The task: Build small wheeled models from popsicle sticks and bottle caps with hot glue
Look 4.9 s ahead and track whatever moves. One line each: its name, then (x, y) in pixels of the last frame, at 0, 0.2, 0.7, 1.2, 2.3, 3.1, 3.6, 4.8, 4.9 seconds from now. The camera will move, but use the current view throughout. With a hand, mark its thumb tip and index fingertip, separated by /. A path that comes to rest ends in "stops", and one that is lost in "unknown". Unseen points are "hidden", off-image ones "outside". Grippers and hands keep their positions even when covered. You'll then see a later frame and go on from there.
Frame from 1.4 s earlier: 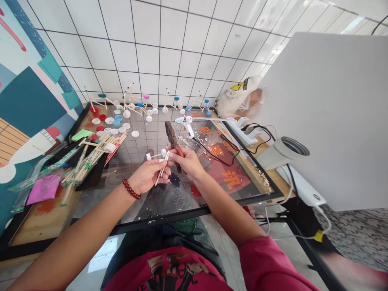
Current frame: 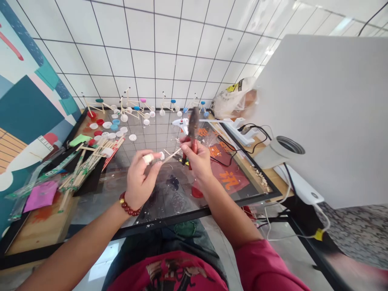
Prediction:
red-handled pliers: (192, 135) (206, 136) (177, 159) (165, 154) (167, 173) (184, 183) (189, 182) (185, 178) (183, 177)
thin wooden stick: (172, 155) (173, 151) (150, 146) (149, 151) (154, 160) (170, 172) (171, 174) (174, 172) (174, 172)
left hand: (161, 163)/(160, 155) (169, 160)/(175, 163) (153, 143)/(154, 144) (152, 150)/(154, 149) (162, 158)/(162, 160) (175, 170)/(177, 172) (176, 172)/(179, 173) (181, 177)/(180, 181) (178, 173)/(178, 179)
right hand: (181, 145)/(180, 148) (186, 148)/(182, 148) (166, 162)/(165, 157) (161, 163)/(168, 162) (181, 178)/(174, 172) (201, 190)/(185, 177) (207, 191)/(192, 180) (196, 187)/(190, 183) (195, 185)/(189, 182)

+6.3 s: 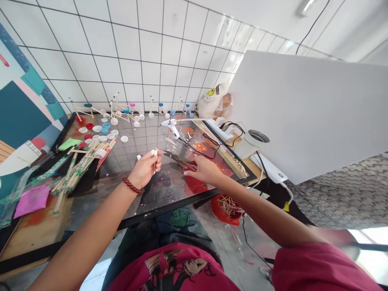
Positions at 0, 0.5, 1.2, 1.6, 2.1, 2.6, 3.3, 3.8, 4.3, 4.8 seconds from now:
red-handled pliers: (184, 162) (186, 171) (193, 169) stops
thin wooden stick: (155, 160) (159, 165) (155, 164) (154, 165) (156, 165) (157, 168) (158, 165) (161, 178) (159, 176) (153, 179)
thin wooden stick: hidden hidden hidden (166, 138) (157, 156) (157, 159) hidden hidden (159, 172) (153, 174)
left hand: (160, 156)/(162, 154) (163, 158)/(166, 158) (158, 156)/(160, 157) (159, 160)/(161, 159) (160, 161)/(162, 162) (162, 162)/(164, 164) (166, 163)/(166, 171) (153, 172)/(155, 176) (156, 174)/(158, 169) (139, 160)/(144, 151)
right hand: (184, 172)/(192, 166) (185, 180)/(190, 170) (188, 136)/(188, 139) (166, 140)/(165, 141) (155, 154)/(156, 157) (154, 155)/(156, 159) (157, 159)/(156, 162) (179, 176)/(175, 173) (183, 141)/(182, 139) (167, 128)/(168, 126)

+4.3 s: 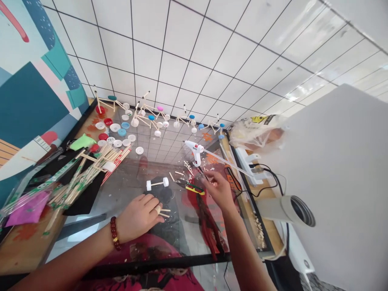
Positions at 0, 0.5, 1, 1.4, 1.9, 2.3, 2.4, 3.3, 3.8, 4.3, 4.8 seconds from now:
white hot glue gun: (195, 150) (195, 149) (180, 163) (174, 174) (171, 173) (180, 165) (184, 159) (169, 147) stops
stick axle with white cap wheel: (158, 184) (158, 183) (150, 170) (150, 170) (150, 169) (147, 166) (147, 165) (149, 163) (152, 166) (149, 170) (149, 172)
white bottle cap wheel: (149, 185) (149, 183) (143, 176) (143, 177) (143, 177) (141, 173) (141, 172) (141, 172) (144, 175) (144, 183) (140, 185)
left hand: (161, 217)/(165, 210) (148, 188)/(156, 178) (145, 179)/(146, 170) (146, 180)/(146, 171) (143, 179)/(146, 172) (141, 176)/(142, 169) (142, 175)/(141, 168) (143, 176)/(143, 168) (144, 178)/(145, 171) (147, 177)/(148, 178) (146, 178)/(146, 180)
right hand: (204, 180)/(204, 174) (190, 152)/(192, 147) (178, 171)/(177, 164) (174, 181)/(173, 173) (172, 179)/(172, 173) (176, 173)/(181, 166) (180, 166)/(182, 163) (162, 170)/(162, 167) (153, 164)/(155, 169) (149, 170)/(149, 174) (147, 180)/(151, 175)

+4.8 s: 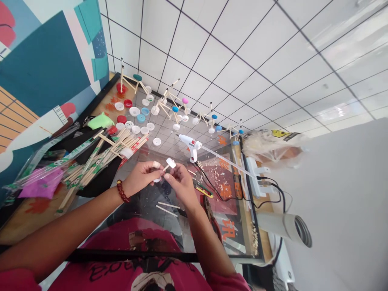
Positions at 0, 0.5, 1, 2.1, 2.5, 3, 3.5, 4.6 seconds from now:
stick axle with white cap wheel: (167, 167) (174, 170) (171, 173) (172, 181) (172, 182) (173, 184) (171, 184) (165, 187)
white bottle cap wheel: (157, 179) (162, 169) (152, 155) (163, 176) stops
left hand: (166, 172)/(164, 175) (165, 176)/(166, 166) (155, 159)/(154, 149) (159, 172)/(163, 172) (161, 174)/(165, 168) (161, 176)/(163, 173) (158, 173)/(160, 176) (153, 165)/(155, 167)
right hand: (167, 175)/(169, 170) (175, 170)/(181, 166) (171, 174)/(175, 169) (169, 180)/(164, 176) (170, 180)/(165, 177) (171, 183)/(165, 179) (168, 182)/(164, 179) (164, 184)/(159, 182)

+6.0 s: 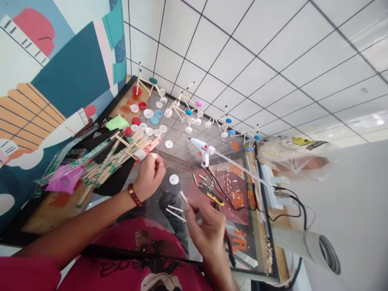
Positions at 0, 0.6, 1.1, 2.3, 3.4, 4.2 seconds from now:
stick axle with white cap wheel: (186, 201) (181, 187) (180, 188) (179, 190) (182, 204) (183, 203)
left hand: (164, 169)/(164, 169) (179, 181)/(177, 180) (180, 184)/(177, 183) (177, 188)/(177, 188) (177, 191)/(176, 195) (180, 190)/(179, 191)
right hand: (187, 201)/(182, 199) (181, 188)/(176, 187) (179, 191)/(175, 189) (179, 192)/(175, 197) (179, 194)/(176, 201) (182, 192)/(177, 202)

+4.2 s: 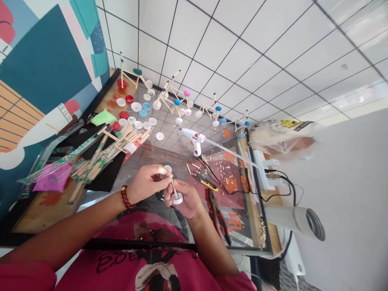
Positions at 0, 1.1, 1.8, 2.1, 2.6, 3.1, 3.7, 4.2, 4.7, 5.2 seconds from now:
white hot glue gun: (195, 138) (195, 138) (195, 138) (195, 138) (195, 138) (195, 138) (196, 135) (189, 167) stops
stick axle with white cap wheel: (175, 191) (170, 186) (172, 185) (178, 185) (178, 183) (168, 185) (150, 165) (154, 165) stops
left hand: (172, 179)/(171, 181) (166, 179)/(167, 185) (166, 176)/(169, 181) (169, 172)/(168, 174) (171, 175)/(176, 172) (171, 174)/(172, 175) (156, 157)/(161, 159) (161, 160)/(157, 161) stops
right hand: (173, 181)/(170, 191) (168, 183)/(168, 196) (170, 184)/(169, 196) (177, 178)/(171, 186) (178, 178)/(171, 180) (166, 181)/(162, 185) (191, 141)/(193, 137) (185, 173)/(184, 164) (183, 175)/(183, 167) (183, 174)/(182, 167)

